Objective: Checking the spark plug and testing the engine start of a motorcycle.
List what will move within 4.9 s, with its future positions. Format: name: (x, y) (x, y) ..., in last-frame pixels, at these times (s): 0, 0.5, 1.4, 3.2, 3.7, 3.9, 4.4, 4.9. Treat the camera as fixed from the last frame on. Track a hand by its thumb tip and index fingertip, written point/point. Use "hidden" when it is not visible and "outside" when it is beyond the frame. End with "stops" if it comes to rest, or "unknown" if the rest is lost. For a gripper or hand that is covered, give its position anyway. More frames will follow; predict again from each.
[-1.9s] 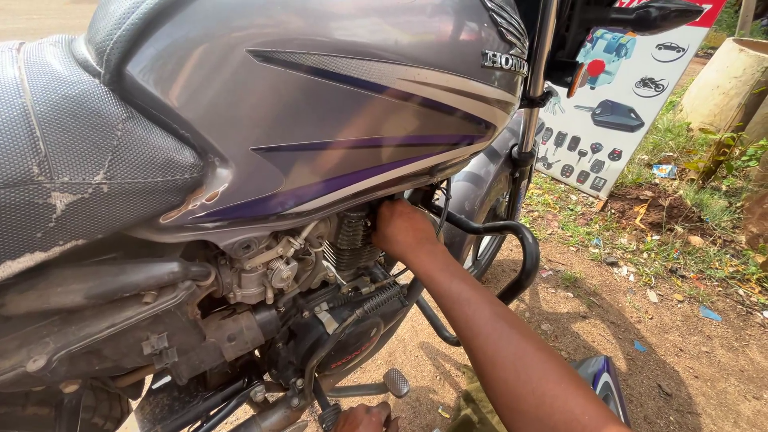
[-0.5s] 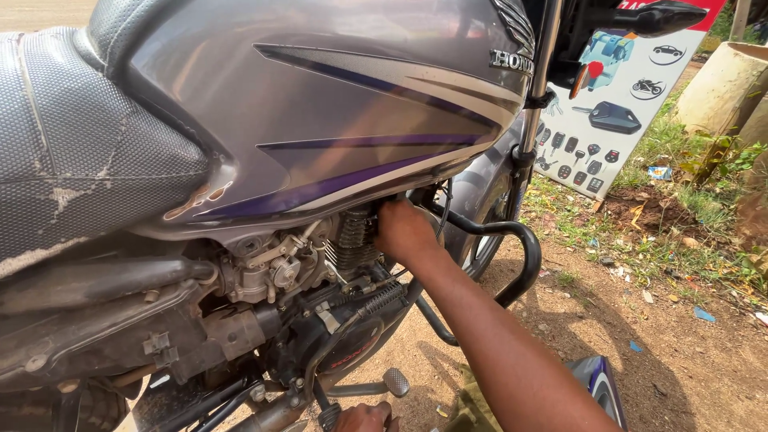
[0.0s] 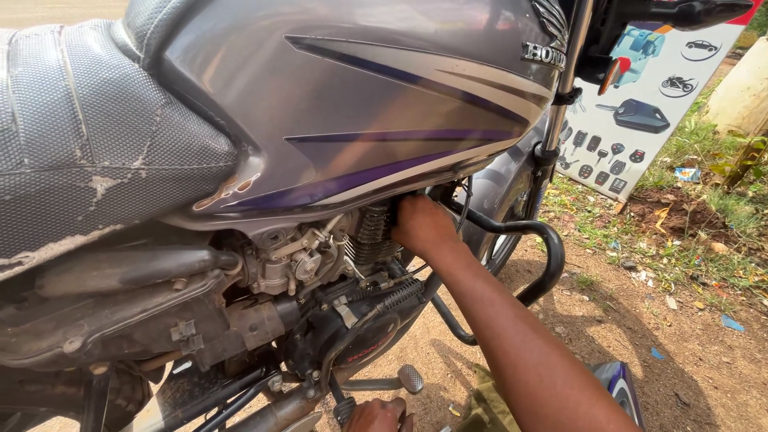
metal tubular spark plug socket: hidden hidden hidden (489, 236) (442, 209) (425, 212) (429, 204) (422, 212)
left hand: (410, 420)/(396, 420) (401, 410)/(399, 411) (412, 424)/(399, 424) (413, 411)/(411, 407) (422, 414)/(408, 414) stops
right hand: (400, 227)/(406, 221) (402, 227)/(406, 218) (396, 237)/(406, 231) (491, 253)/(493, 233) (445, 214)/(450, 196) (427, 218)/(429, 201) (420, 208)/(433, 206) (425, 209)/(431, 200)

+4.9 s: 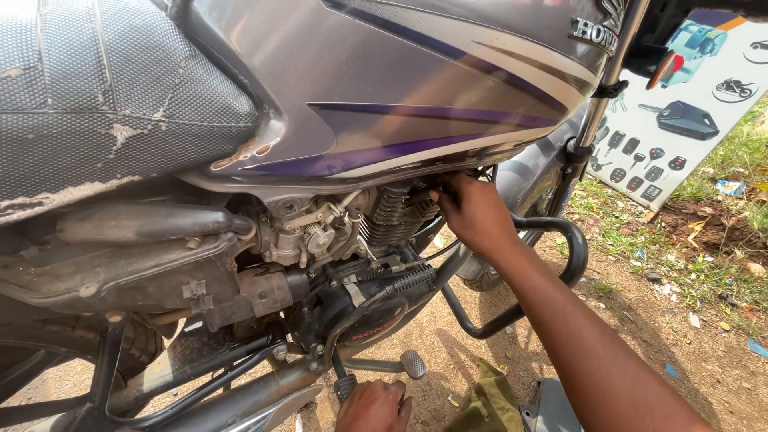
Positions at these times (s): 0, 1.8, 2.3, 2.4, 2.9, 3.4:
green-handled screwdriver: hidden hidden hidden (527, 392) (471, 247) (453, 256)
left hand: (407, 404)/(395, 407) (412, 401)/(399, 403) (414, 406)/(400, 405) (406, 409)/(393, 407) (394, 398)/(395, 391) (400, 407)/(391, 401)

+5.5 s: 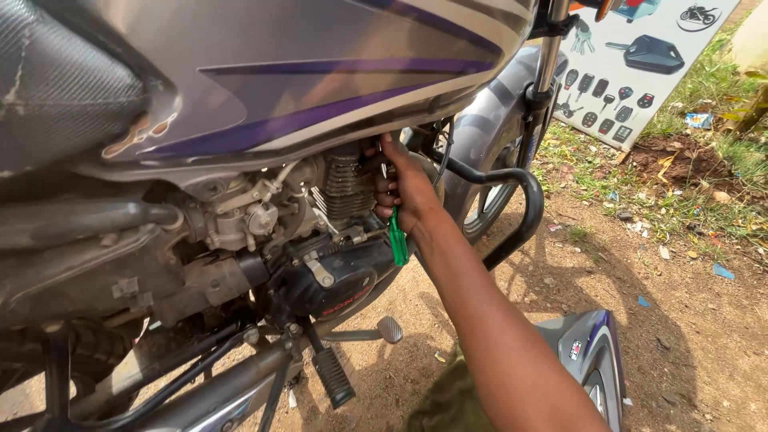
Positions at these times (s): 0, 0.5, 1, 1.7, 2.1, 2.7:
green-handled screwdriver: (394, 223) (385, 225) (411, 205) (427, 207) (434, 208) (430, 213)
right hand: (384, 135)/(370, 157) (401, 131)/(382, 154) (376, 139)/(359, 161) (365, 156)/(355, 157) (358, 167)/(377, 153) (366, 160)/(387, 145)

